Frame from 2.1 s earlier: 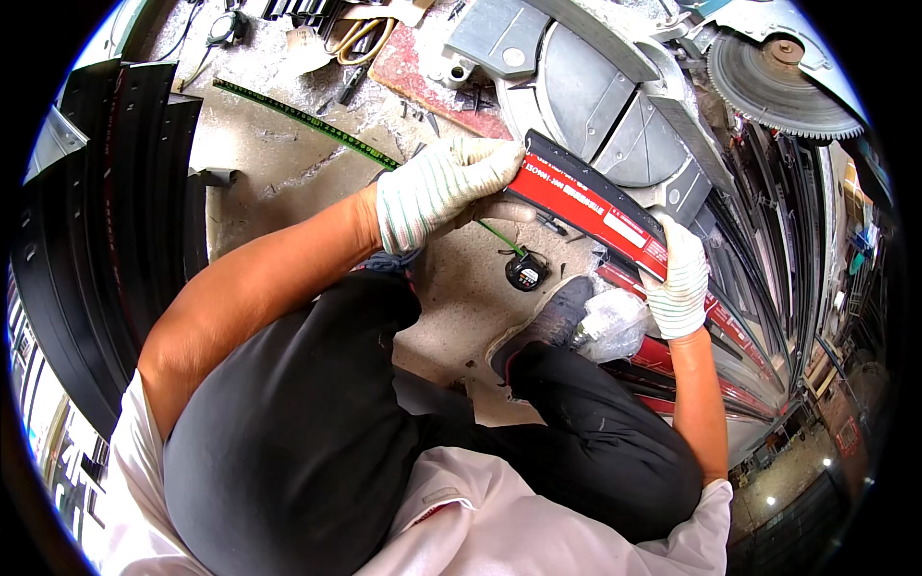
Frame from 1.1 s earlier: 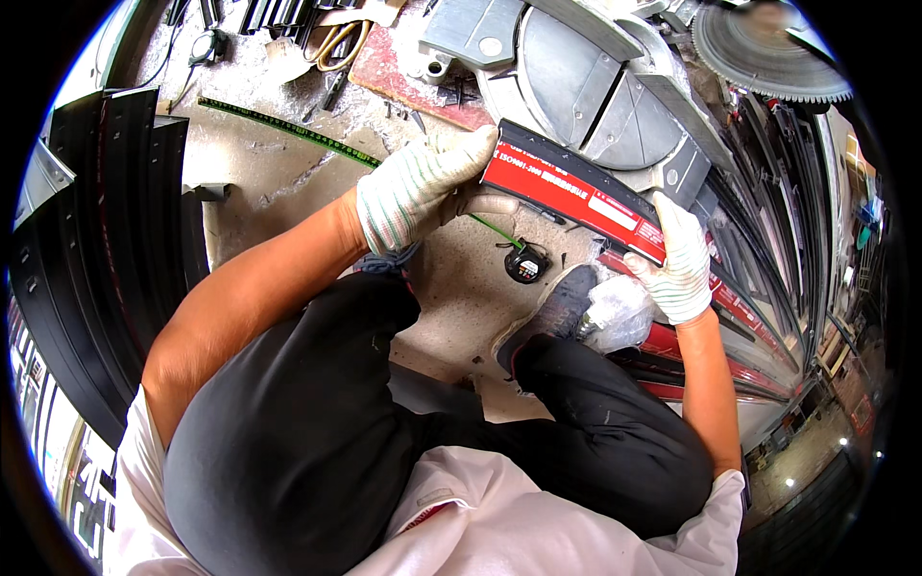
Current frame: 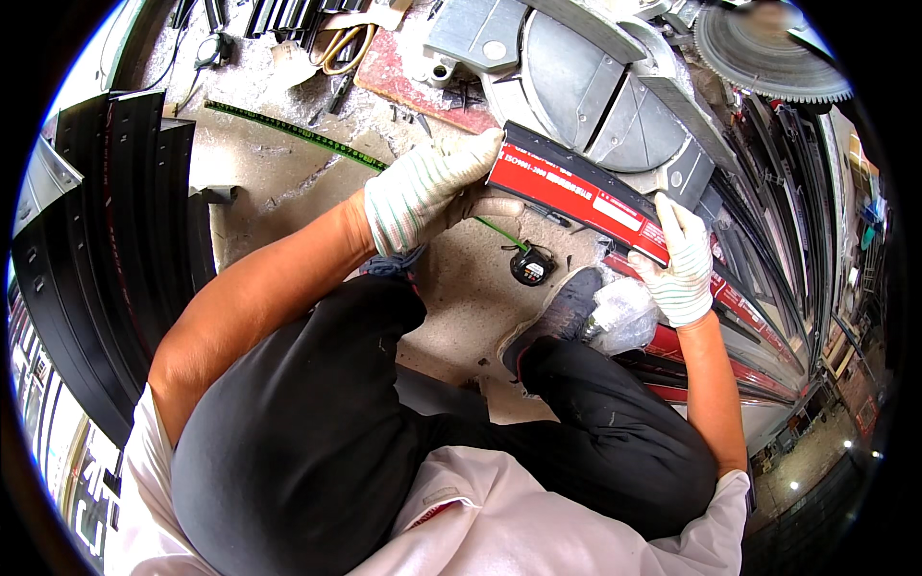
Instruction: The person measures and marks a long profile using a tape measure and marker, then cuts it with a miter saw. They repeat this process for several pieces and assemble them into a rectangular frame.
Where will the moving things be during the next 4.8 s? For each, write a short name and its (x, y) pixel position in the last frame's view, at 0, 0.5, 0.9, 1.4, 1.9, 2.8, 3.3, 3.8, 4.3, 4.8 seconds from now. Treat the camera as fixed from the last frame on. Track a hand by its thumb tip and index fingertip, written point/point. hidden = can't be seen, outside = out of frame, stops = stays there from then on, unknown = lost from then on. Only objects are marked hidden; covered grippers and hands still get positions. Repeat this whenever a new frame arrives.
long black profile with red film: (634, 229) (633, 229) (633, 229) (621, 199) (568, 113) (587, 119) (600, 110) (572, 95) stops
black tape measure with green blade: (532, 266) (532, 266) (532, 266) (532, 266) (532, 266) (532, 266) (532, 266) (527, 266) (614, 255) (689, 186)
left hand: (495, 140)/(525, 146) (493, 135)/(524, 144) (526, 162)/(528, 166) (494, 112)/(497, 121) (268, 6)/(277, 11) (230, 1)/(229, 10) outside/(245, 7) (276, 16)/(292, 22) (471, 104)/(469, 58) (478, 70)/(497, 13)
right hand: (625, 256)/(660, 196) (625, 255)/(659, 196) (620, 249)/(655, 192) (648, 233)/(670, 176) (704, 225)/(721, 191) (687, 228)/(708, 201) (568, 304)/(573, 263) (512, 275)/(540, 235) (603, 261)/(606, 215) (681, 191)/(674, 155)

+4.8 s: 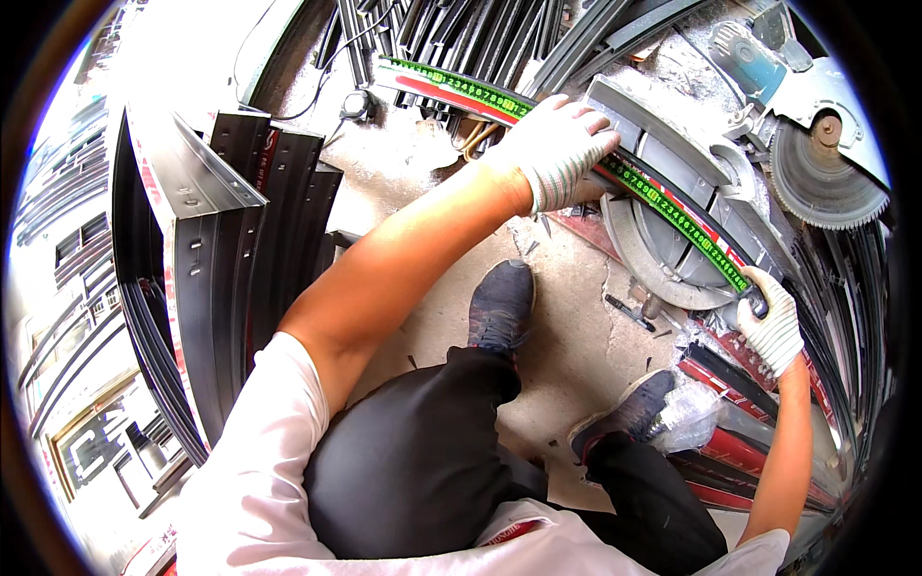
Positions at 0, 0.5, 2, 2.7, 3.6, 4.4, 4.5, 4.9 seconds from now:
black tape measure with green blade: (756, 300) (753, 286) (741, 266) (735, 264) stops
left hand: (598, 188)/(617, 137) (584, 173)/(596, 135) (560, 155)/(587, 125) (554, 153)/(581, 124) (678, 290)/(710, 246) (683, 290)/(714, 239) stops
right hand: (749, 304)/(747, 269) (747, 288)/(743, 257) (725, 257)/(736, 254) (720, 251)/(728, 249) (718, 248)/(727, 245) (712, 241)/(726, 234) (709, 241)/(728, 236) (712, 243)/(733, 237)

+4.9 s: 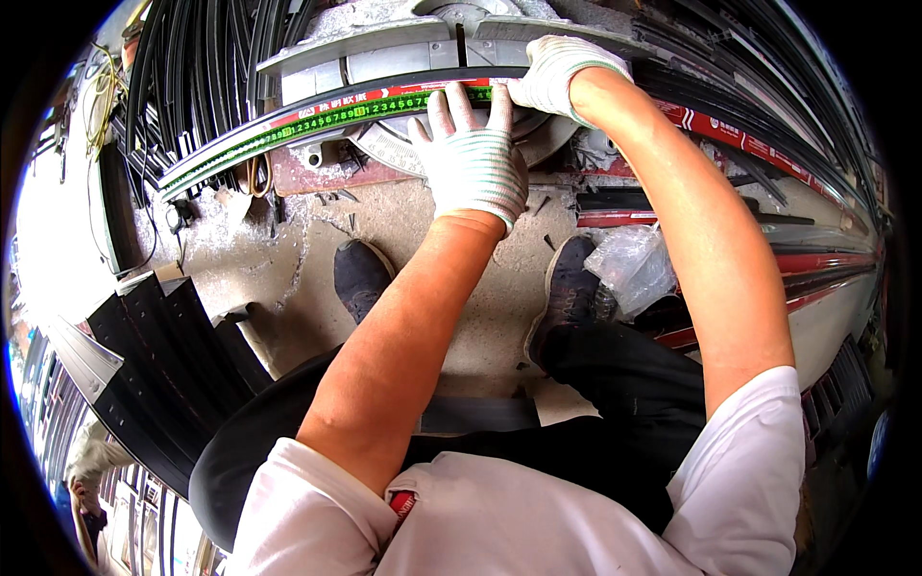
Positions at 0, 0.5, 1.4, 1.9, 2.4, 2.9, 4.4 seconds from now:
black tape measure with green blade: (536, 86) (564, 90) stops
white marker with blue end: hidden hidden hidden (556, 183) (583, 150) (541, 166) (562, 128)
translucent marker cap: hidden hidden hidden hidden (629, 138) (528, 144) (522, 143)
right hand: (508, 89)/(541, 65) (576, 34)/(591, 42) (507, 172)/(518, 176) (572, 173)/(571, 183) (577, 137)/(574, 146) (541, 179)/(551, 168) (548, 116)/(541, 127)

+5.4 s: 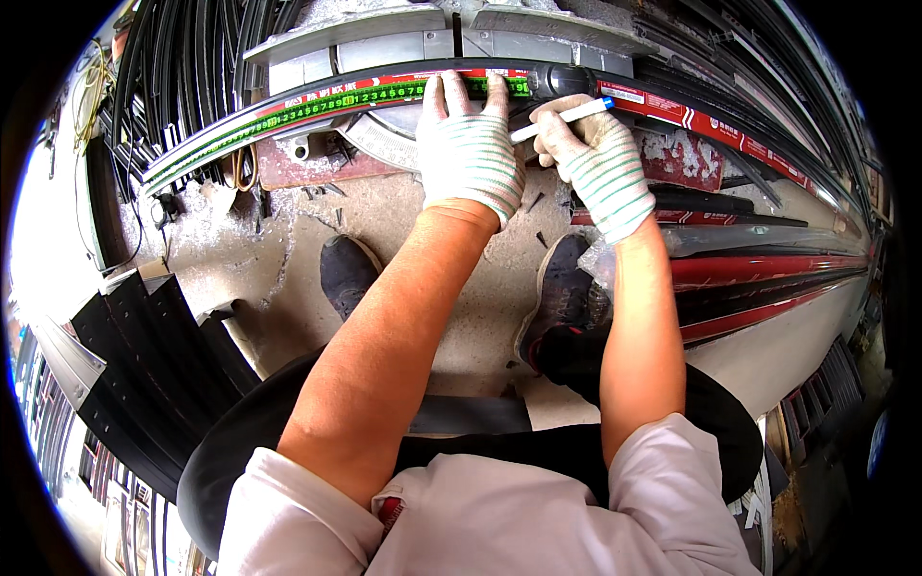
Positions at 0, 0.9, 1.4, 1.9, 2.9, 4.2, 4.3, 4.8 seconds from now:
black tape measure with green blade: (565, 82) (565, 82) (565, 82) (548, 80) (554, 79) (547, 77) stops
white marker with blue end: (562, 120) (560, 101) (649, 42) (574, 73) (568, 75) (547, 49) (549, 49) (537, 41)
left hand: (509, 141)/(492, 75) (510, 135)/(492, 74) (515, 141)/(498, 72) (515, 133)/(502, 73) (527, 137)/(500, 68) (509, 142)/(503, 74) stops
right hand: (537, 115)/(533, 117) (536, 95)/(534, 104) (637, 32)/(625, 33) (563, 78)/(543, 51) (561, 94)/(537, 62) (539, 55)/(517, 31) (537, 51)/(518, 31) (524, 37)/(526, 41)

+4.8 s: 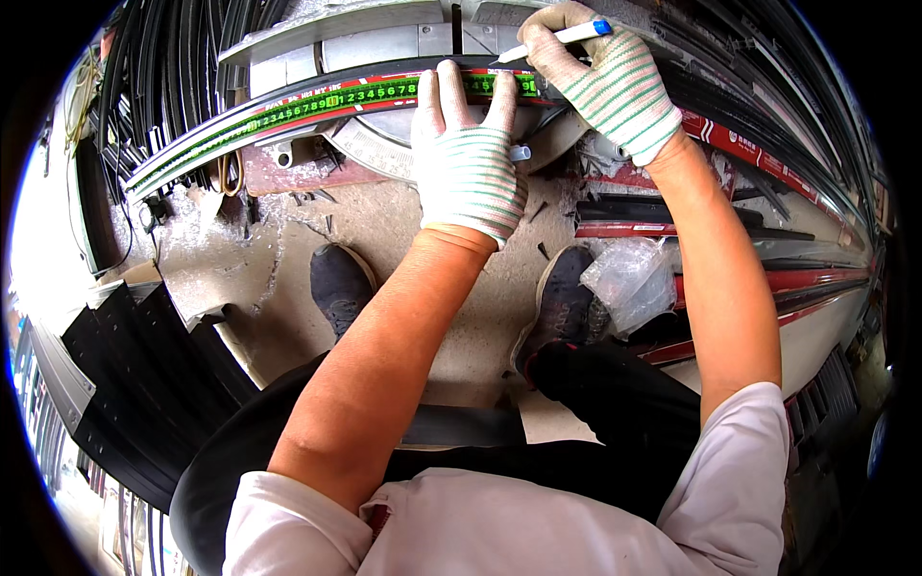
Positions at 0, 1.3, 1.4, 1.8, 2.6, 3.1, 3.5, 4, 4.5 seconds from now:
white marker with blue end: (550, 40) (545, 48) (544, 48) (545, 48) (543, 47) (546, 47) (580, 40) (632, 153) (571, 154)
right hand: (535, 36)/(538, 40) (525, 45)/(528, 47) (525, 45)/(528, 47) (524, 44)/(527, 46) (523, 43)/(527, 46) (525, 42)/(528, 44) (561, 36)/(557, 36) (617, 110)/(605, 111) (556, 121)/(550, 123)

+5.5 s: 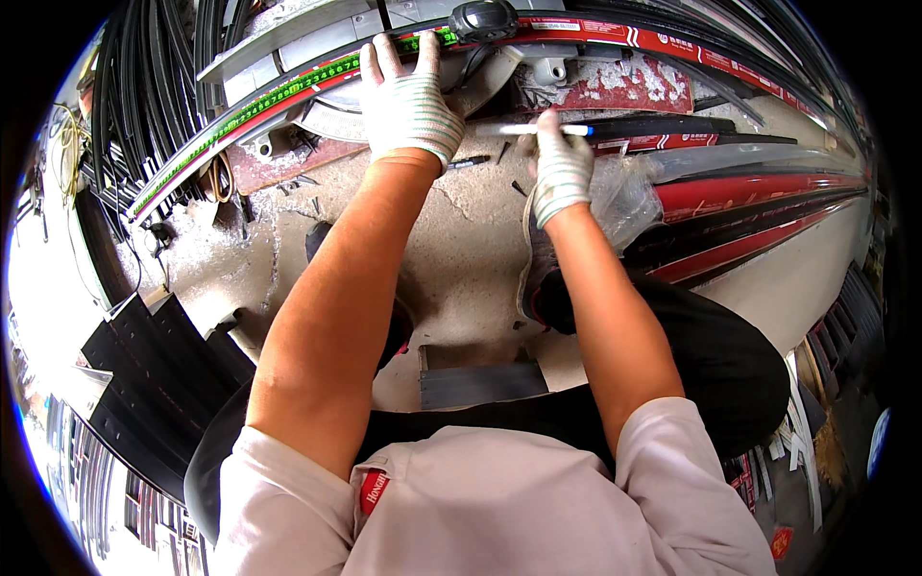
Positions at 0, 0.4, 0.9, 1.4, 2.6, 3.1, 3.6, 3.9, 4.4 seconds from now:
long black profile with red film: (411, 35) (411, 35) (411, 35) (411, 35) (427, 45) (437, 50) (430, 47) (432, 50) (419, 38)
black tape measure with green blade: (484, 20) (484, 20) (484, 20) (484, 20) (448, 217) (446, 207) (452, 199) stops
white marker with blue end: (533, 130) (472, 184) (468, 178) (482, 177) stops
translucent marker cap: (487, 130) (443, 193) (444, 191) (446, 190) hidden hidden hidden hidden hidden
left hand: (448, 97)/(433, 32) (446, 99)/(433, 32) (444, 97)/(432, 32) (445, 97)/(428, 31) (213, 158)/(197, 126) (217, 146)/(212, 128) (213, 144)/(213, 130) (212, 145)/(212, 135) (207, 137)/(205, 125)
right hand: (546, 108)/(537, 124) (478, 163)/(474, 174) (477, 157)/(476, 168) (479, 46)/(524, 4) (435, 231)/(448, 198) (446, 201)/(458, 182) (613, 56)/(602, 9) (613, 49)/(604, 19) (609, 33)/(597, 9)

